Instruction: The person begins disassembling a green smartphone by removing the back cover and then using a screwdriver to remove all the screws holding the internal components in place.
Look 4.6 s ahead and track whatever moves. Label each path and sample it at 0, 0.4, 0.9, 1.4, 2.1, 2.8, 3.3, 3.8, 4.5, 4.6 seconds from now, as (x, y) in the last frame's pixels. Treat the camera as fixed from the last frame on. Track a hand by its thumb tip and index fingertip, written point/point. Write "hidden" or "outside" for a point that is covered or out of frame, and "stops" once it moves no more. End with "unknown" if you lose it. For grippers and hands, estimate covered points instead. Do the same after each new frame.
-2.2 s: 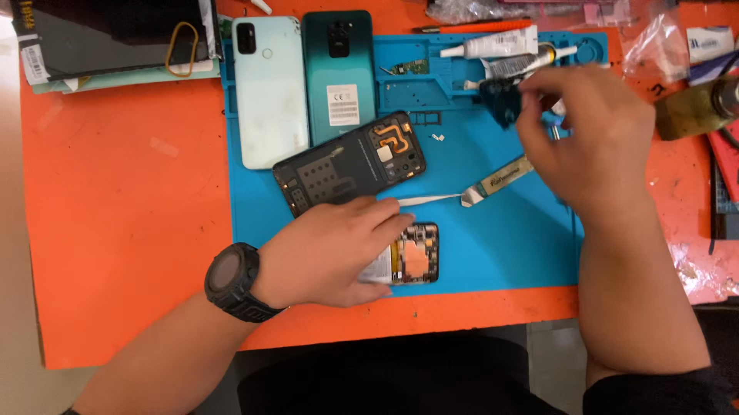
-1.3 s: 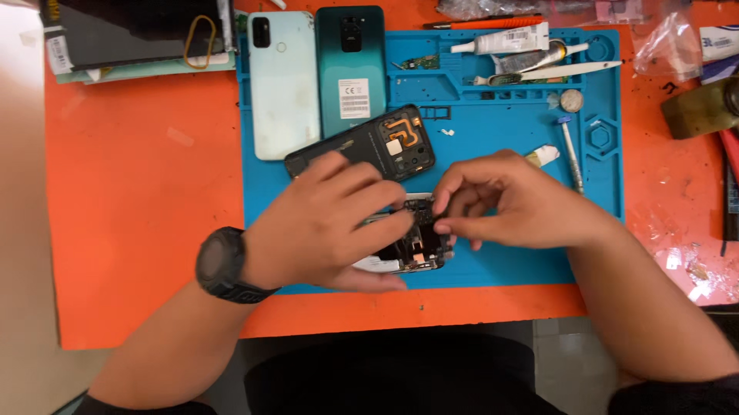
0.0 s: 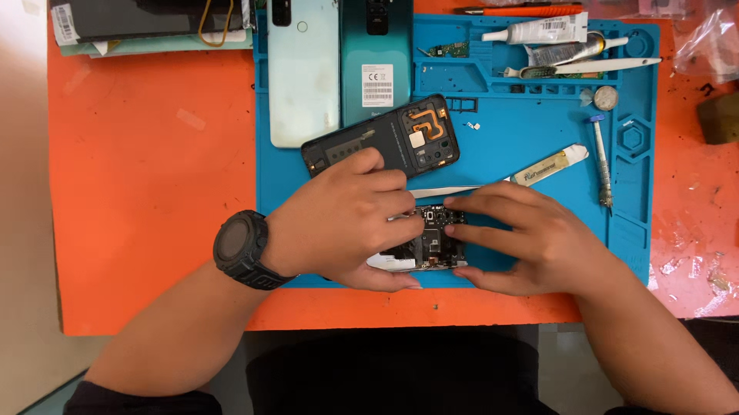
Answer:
small black circuit board: (440, 236) (442, 235) (442, 235) (442, 236) (447, 235) (451, 234) (456, 232) (450, 234) stops
silver screwdriver with blue cap: (602, 161) (602, 161) (602, 161) (602, 161) (602, 161) (602, 161) (602, 161) (602, 161) (634, 136) (639, 121)
left hand: (419, 286)/(403, 226) (415, 286)/(403, 226) (419, 291)/(396, 239) (417, 294)/(404, 248) (426, 300)/(420, 250) (426, 311)/(436, 254) (428, 308)/(440, 241) (427, 310)/(436, 244) (427, 312)/(430, 245) (428, 311)/(428, 246)
right hand: (454, 272)/(449, 233) (452, 272)/(448, 233) (449, 271)/(445, 233) (451, 268)/(439, 235) (457, 262)/(453, 236) (477, 239)/(471, 239) (477, 231)/(473, 230) (589, 141)/(628, 115) (631, 151)/(633, 133) (619, 137)/(712, 56)

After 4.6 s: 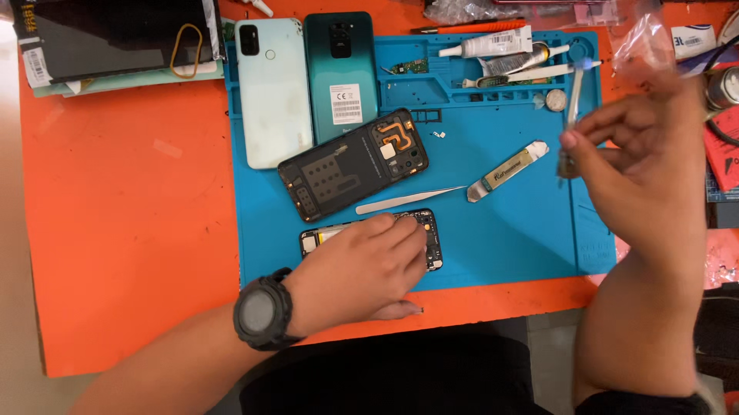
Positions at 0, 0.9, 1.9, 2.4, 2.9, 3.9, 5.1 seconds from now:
silver screwdriver with blue cap: (573, 119) (487, 108) (492, 133) (479, 146) (464, 167) (455, 154) (410, 199)
left hand: (415, 315)/(408, 251) (414, 208)/(396, 193) (413, 194)/(408, 186) (412, 195)/(408, 188) (408, 194)/(405, 187) (425, 280)/(391, 230) (425, 285)/(396, 234)
right hand: (567, 134)/(631, 59) (454, 149)/(509, 91) (463, 167)/(543, 128) (461, 175)/(548, 148) (451, 191)/(539, 187) (438, 185)/(502, 154) (411, 221)/(427, 195)

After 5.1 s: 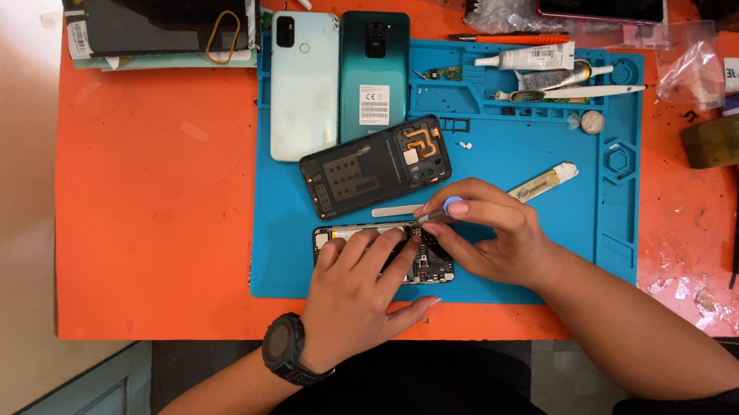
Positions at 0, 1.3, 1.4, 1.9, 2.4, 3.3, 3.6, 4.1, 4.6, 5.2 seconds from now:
silver screwdriver with blue cap: (438, 214) (433, 226) (429, 222) (424, 222) (432, 217) (462, 174) (497, 150) (513, 139) (521, 149) (524, 162)
left hand: (437, 298)/(413, 242) (438, 294)/(414, 240) (437, 293)/(414, 239) (435, 292)/(415, 241) (435, 294)/(414, 242) (432, 293)/(416, 241) (436, 290)/(419, 241) (455, 202)/(444, 155) (457, 201)/(446, 182) (453, 198)/(453, 183)
right hand: (430, 231)/(452, 208) (417, 239)/(446, 224) (426, 235)/(442, 216) (419, 236)/(433, 214) (423, 230)/(444, 210) (462, 193)/(464, 188) (503, 177)/(475, 170) (482, 165)/(565, 107) (478, 170)/(577, 130) (474, 182)/(584, 153)

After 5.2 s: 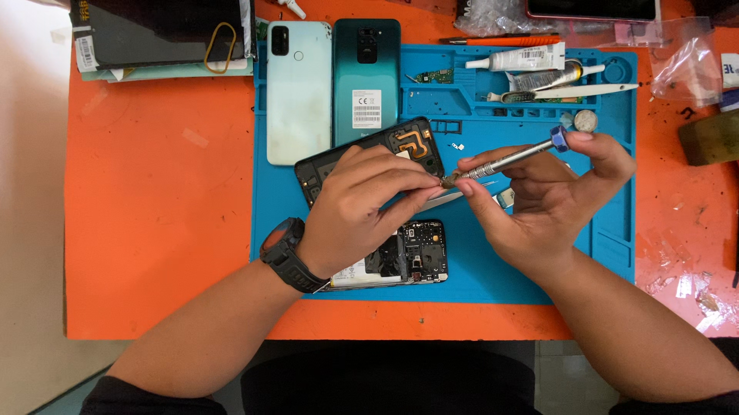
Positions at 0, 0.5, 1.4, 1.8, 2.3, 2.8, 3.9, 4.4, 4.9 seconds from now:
silver screwdriver with blue cap: (505, 160) (513, 158) (538, 196) (534, 197) (526, 200) (466, 195) (441, 212) (444, 209) (434, 215)
left hand: (439, 197)/(438, 182) (433, 188)/(443, 181) (437, 206)/(427, 178) (436, 206)/(426, 178) (434, 204)/(427, 178) (410, 267)/(402, 235) (404, 269)/(399, 235) (404, 269)/(401, 234) (402, 269)/(390, 236)
right hand: (460, 181)/(558, 150) (467, 176)/(570, 144) (491, 195)/(638, 196) (488, 197)/(582, 181) (473, 200)/(501, 190) (445, 214)/(508, 185) (433, 240)/(458, 207) (439, 221)/(464, 203) (427, 233)/(449, 210)

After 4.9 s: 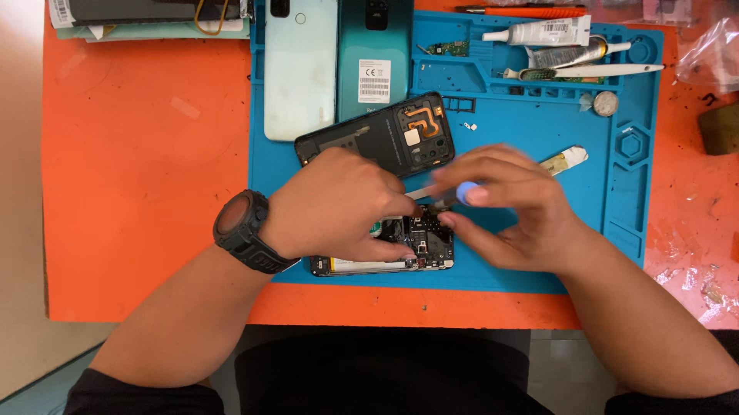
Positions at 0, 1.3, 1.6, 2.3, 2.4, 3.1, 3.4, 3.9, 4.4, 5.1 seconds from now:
silver screwdriver with blue cap: (450, 199) (509, 150) (513, 147) (518, 148) (517, 149) (513, 157) (517, 154) (521, 153) stops
left hand: (408, 256)/(396, 221) (443, 193)/(442, 183) (446, 192)/(441, 187) (447, 189)/(444, 186) (446, 188)/(443, 189) (447, 194)/(443, 196) (449, 202)/(444, 189) (448, 188)/(446, 185) (441, 188)/(437, 184) (443, 196)/(445, 187)
right hand: (440, 219)/(471, 194) (477, 164)/(580, 128) (481, 158)/(583, 123) (482, 160)/(591, 121) (482, 159)/(591, 123) (479, 171)/(581, 138) (484, 165)/(591, 131) (488, 161)/(593, 131) (492, 161)/(597, 127) (494, 160)/(602, 126)

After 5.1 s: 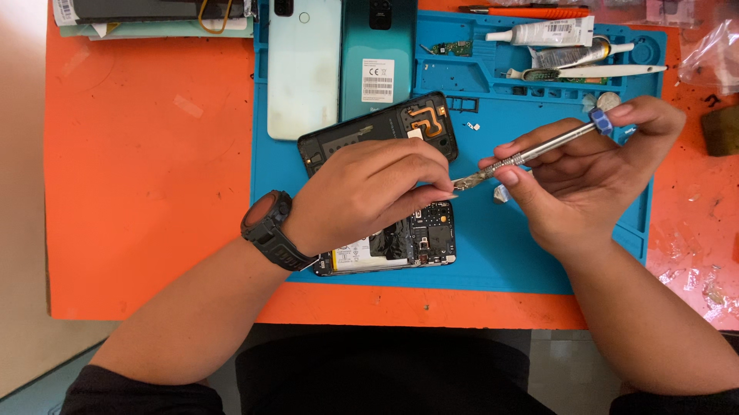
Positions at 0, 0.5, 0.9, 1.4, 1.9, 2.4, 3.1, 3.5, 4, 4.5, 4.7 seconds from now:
silver screwdriver with blue cap: (529, 153) (528, 158) (534, 151) (533, 157) (529, 160) (540, 155) (534, 159) (529, 162) (529, 164) (553, 169) (580, 183)
left hand: (446, 196)/(448, 186) (448, 196)/(448, 186) (447, 195)/(447, 185) (444, 192)/(447, 182) (447, 195)/(447, 185) (445, 193)/(448, 181) (442, 190)/(452, 178) (450, 207)/(458, 177) (448, 203)/(455, 185) (438, 174)/(450, 167) (443, 176)/(453, 170)
right hand: (497, 160)/(606, 126) (493, 163)/(601, 138) (505, 156)/(614, 126) (497, 164)/(609, 136) (489, 168)/(605, 143) (510, 159)/(623, 131) (495, 169)/(612, 142) (494, 168)/(611, 149) (491, 171)/(607, 153) (511, 169)/(636, 160) (542, 173)/(685, 185)

